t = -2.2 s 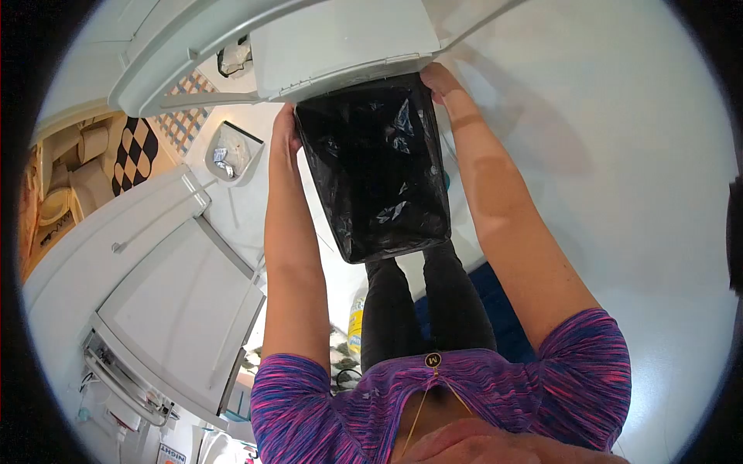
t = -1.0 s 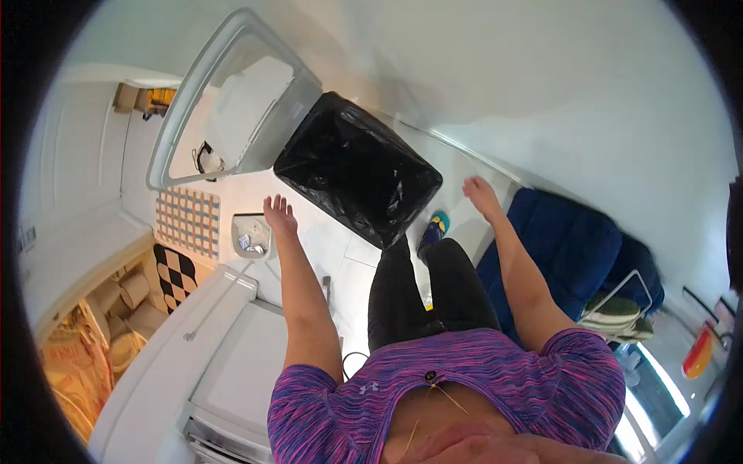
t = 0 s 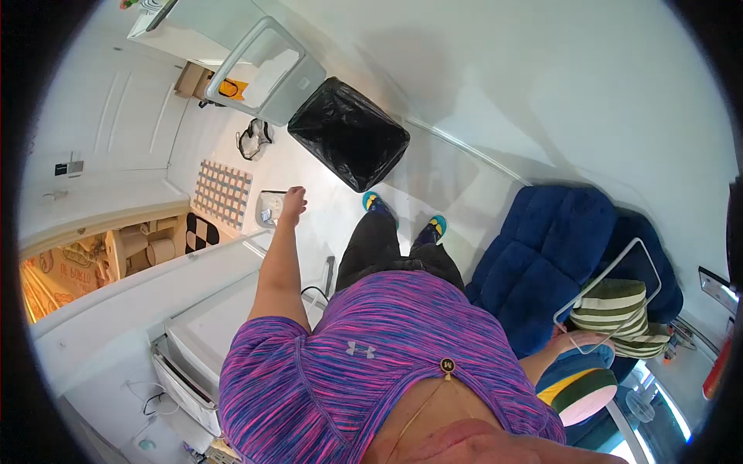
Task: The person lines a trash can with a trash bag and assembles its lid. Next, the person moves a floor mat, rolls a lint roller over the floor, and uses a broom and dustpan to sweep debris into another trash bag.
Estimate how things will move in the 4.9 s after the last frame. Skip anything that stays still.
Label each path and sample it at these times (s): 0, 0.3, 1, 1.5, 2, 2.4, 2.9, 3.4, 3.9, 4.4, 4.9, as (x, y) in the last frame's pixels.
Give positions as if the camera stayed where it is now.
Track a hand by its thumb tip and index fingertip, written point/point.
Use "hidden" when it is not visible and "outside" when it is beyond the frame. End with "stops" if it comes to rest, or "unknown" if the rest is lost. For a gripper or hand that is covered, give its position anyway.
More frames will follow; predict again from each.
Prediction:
gray rectangular bag retainer ring: (608, 296) (506, 231) (346, 136) (340, 144) (338, 130) (341, 132) (338, 131) (337, 127) (328, 127) (331, 130) (325, 124)
left hand: (304, 190)/(304, 188) (369, 185)/(378, 185) (316, 154)/(312, 154) (310, 157)/(303, 154) (311, 144)/(303, 141) (311, 148)/(304, 146) (309, 149)/(301, 147) (308, 145)/(301, 143) (306, 148)/(298, 146) (310, 152)/(292, 140) (296, 145)/(276, 136)
right hand: (582, 326)/(598, 332) (504, 278)/(511, 275) (386, 178)/(393, 173) (379, 186)/(384, 186) (378, 167)/(384, 166) (378, 175)/(384, 172) (379, 166)/(387, 164) (379, 167)/(385, 166) (376, 127)/(387, 125) (370, 115)/(371, 107) (353, 102)/(351, 88)

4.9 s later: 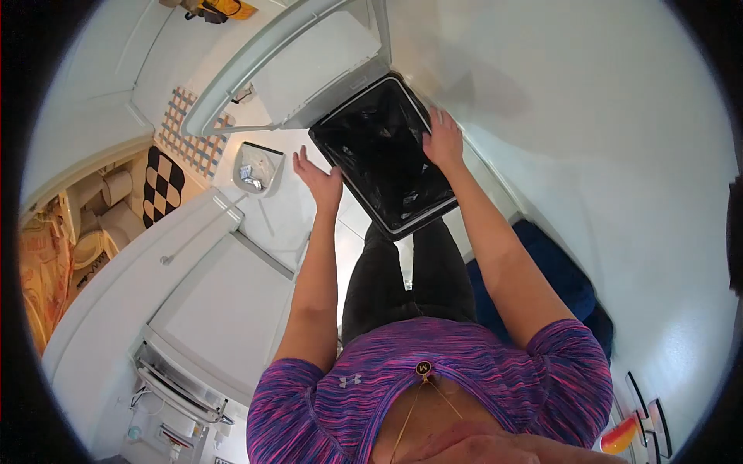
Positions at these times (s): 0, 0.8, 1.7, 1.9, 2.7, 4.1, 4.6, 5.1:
white trash can with hinged lid: (348, 114) (348, 114) (374, 148) (393, 168) (398, 144) (392, 77) stops
gray rectangular bag retainer ring: (385, 154) (382, 155) (404, 190) hidden hidden hidden hidden hidden
left hand: (333, 169)/(305, 146) (333, 148)/(313, 137) (309, 215)/(306, 182) (334, 231)/(315, 213) (366, 177)/(362, 162) (326, 300)/(319, 292) (317, 339)/(316, 334) (260, 313)/(259, 306)
right hand: (431, 130)/(434, 109) (400, 108)/(394, 80) (516, 163)/(477, 152) (517, 210)/(499, 201) (456, 192)/(464, 180) (496, 241)/(497, 238) (393, 249)/(399, 236) (346, 198)/(354, 190)

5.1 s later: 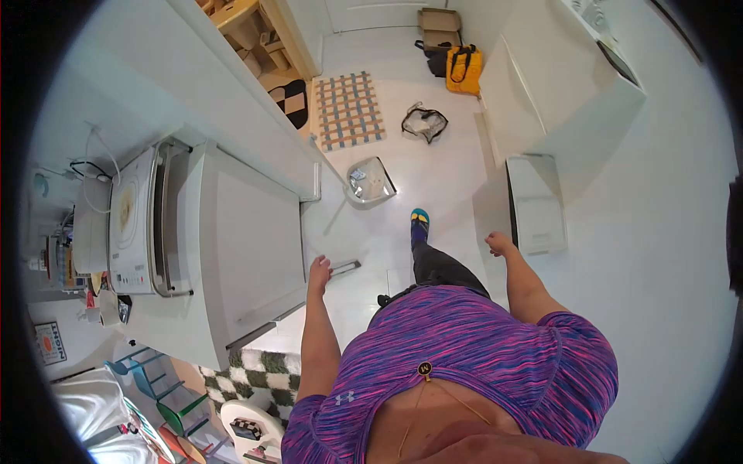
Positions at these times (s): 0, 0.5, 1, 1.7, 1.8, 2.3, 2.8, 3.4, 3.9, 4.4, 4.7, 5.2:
long-handled dustpan: (369, 182) (369, 181) (373, 147) (400, 73) (406, 74) (415, 93) stops
blue and tan plaid floor mat: (348, 110) (348, 110) (348, 110) (348, 110) (348, 110) (348, 110) (348, 110) (349, 118) (344, 71) (357, 73) (360, 78) (349, 86)
clear pouch with black trim: (424, 123) (424, 123) (424, 123) (424, 123) (424, 123) (424, 123) (445, 124) (472, 150) stops
left hand: (330, 261)/(326, 257) (325, 148)/(313, 149) (318, 74)/(315, 81) (380, 22)/(378, 27) (393, 20)/(388, 25) (379, 76)/(374, 78) (351, 137)/(352, 146) (353, 144)/(356, 149) (346, 49)/(340, 55) (353, 48)/(347, 54) (354, 47)/(346, 57) (337, 60)/(335, 70)
right hand: (486, 240)/(487, 240) (476, 159)/(478, 159) (433, 121)/(434, 122) unknown

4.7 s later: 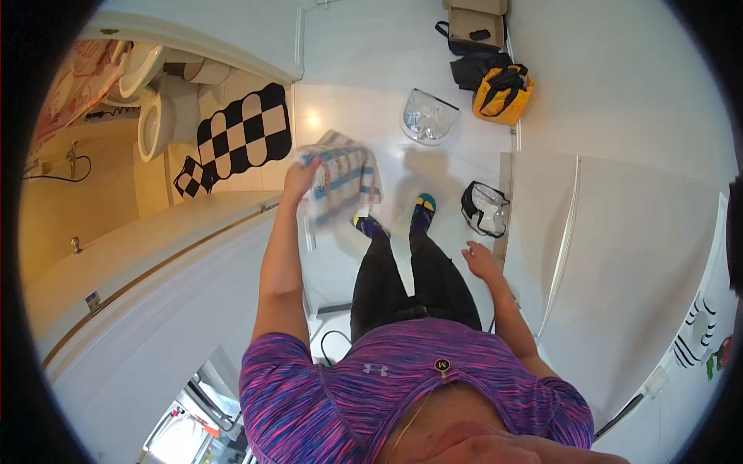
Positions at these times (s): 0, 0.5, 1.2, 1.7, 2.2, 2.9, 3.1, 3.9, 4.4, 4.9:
white broom: (330, 311) (330, 311) (330, 311) (330, 311) (316, 323) (403, 238) (390, 165) (429, 242) (399, 232) (384, 279)
blue and tan plaid floor mat: (339, 176) (324, 203) (319, 294) (360, 366) (392, 384) (348, 351) (344, 310) (302, 214) (303, 300) (317, 365)
left hand: (318, 161)/(309, 167) (294, 203)/(296, 209) (336, 338)/(338, 342) (371, 403)/(369, 400) (391, 420)/(383, 422) (354, 399)/(332, 393) (327, 364)/(310, 354) (254, 259)/(246, 245) (281, 362)/(271, 353) (302, 394)/(290, 389)
right hand: (463, 251)/(468, 242) (470, 240)/(475, 231) (377, 272)/(379, 257) (297, 396)/(292, 394) (277, 374)/(274, 374) (443, 334)/(455, 328) (462, 336)/(468, 322) (467, 350)/(468, 335) (433, 334)/(434, 318) (394, 317)/(393, 314)

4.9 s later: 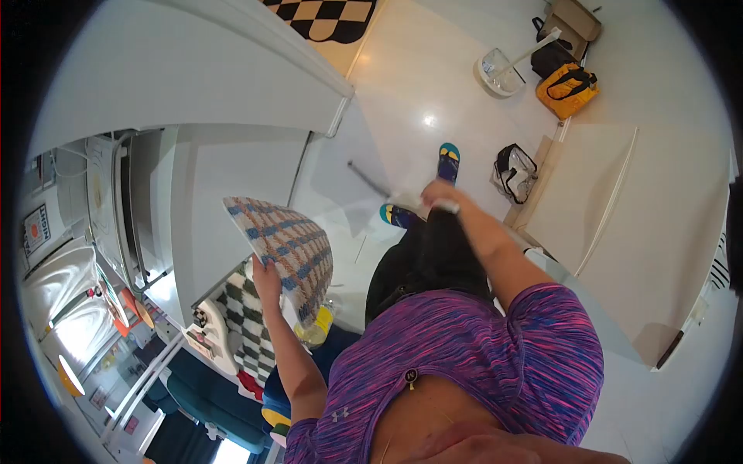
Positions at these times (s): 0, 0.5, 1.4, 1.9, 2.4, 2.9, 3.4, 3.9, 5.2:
white broom: (392, 196) (369, 199) (395, 146) (377, 188) (436, 138) (434, 104) (436, 81) (412, 62) (455, 23)
blue and tan plaid floor mat: (288, 252) (294, 265) (304, 284) (305, 275) (306, 227) (344, 194) stops
left hand: (269, 260)/(254, 249) (254, 296)/(246, 287) (267, 303)/(257, 295) (270, 294)/(263, 287) (277, 258)/(270, 250) (241, 158)/(234, 144) outside outside outside
right hand: (426, 205)/(425, 204) (396, 214)/(402, 219) (424, 151)/(422, 157) (393, 202)/(393, 206) (438, 181)/(439, 185) (439, 122)/(442, 124) (461, 69)/(459, 68) (433, 35)/(434, 37) outside

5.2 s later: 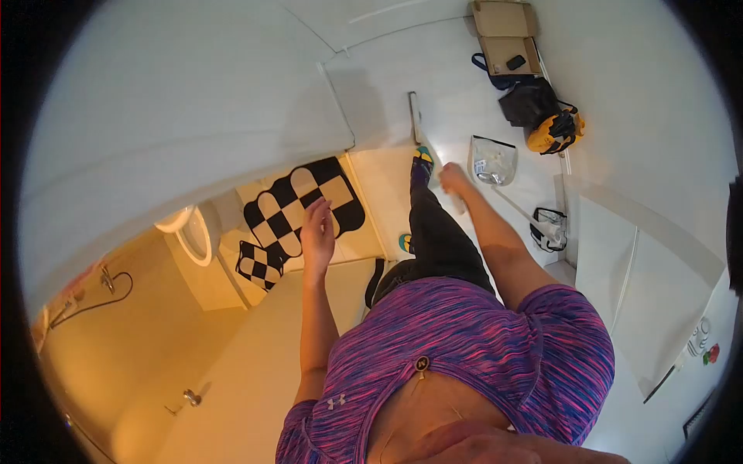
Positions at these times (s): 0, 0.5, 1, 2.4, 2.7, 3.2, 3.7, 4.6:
long-handled dustpan: (492, 161) (492, 161) (492, 161) (425, 132) (398, 114) (403, 103) (395, 93) (383, 94)
white broom: (423, 139) (420, 116) (467, 210) (498, 212) (516, 246) (485, 228) (423, 135) (498, 81)
left hand: (326, 213)/(327, 202) (558, 43)/(657, 193) (651, 391)/outside (417, 134)/(422, 136) (380, 100)/(383, 102) (378, 67)/(380, 68) (379, 66)/(381, 68) (322, 85)/(325, 83)
right hand: (439, 178)/(440, 177) (433, 165)/(434, 160) (440, 278)/(448, 270) (457, 249)/(467, 245) (483, 268)/(489, 267) (448, 254)/(447, 256) (409, 191)/(408, 192) (492, 121)/(495, 118)

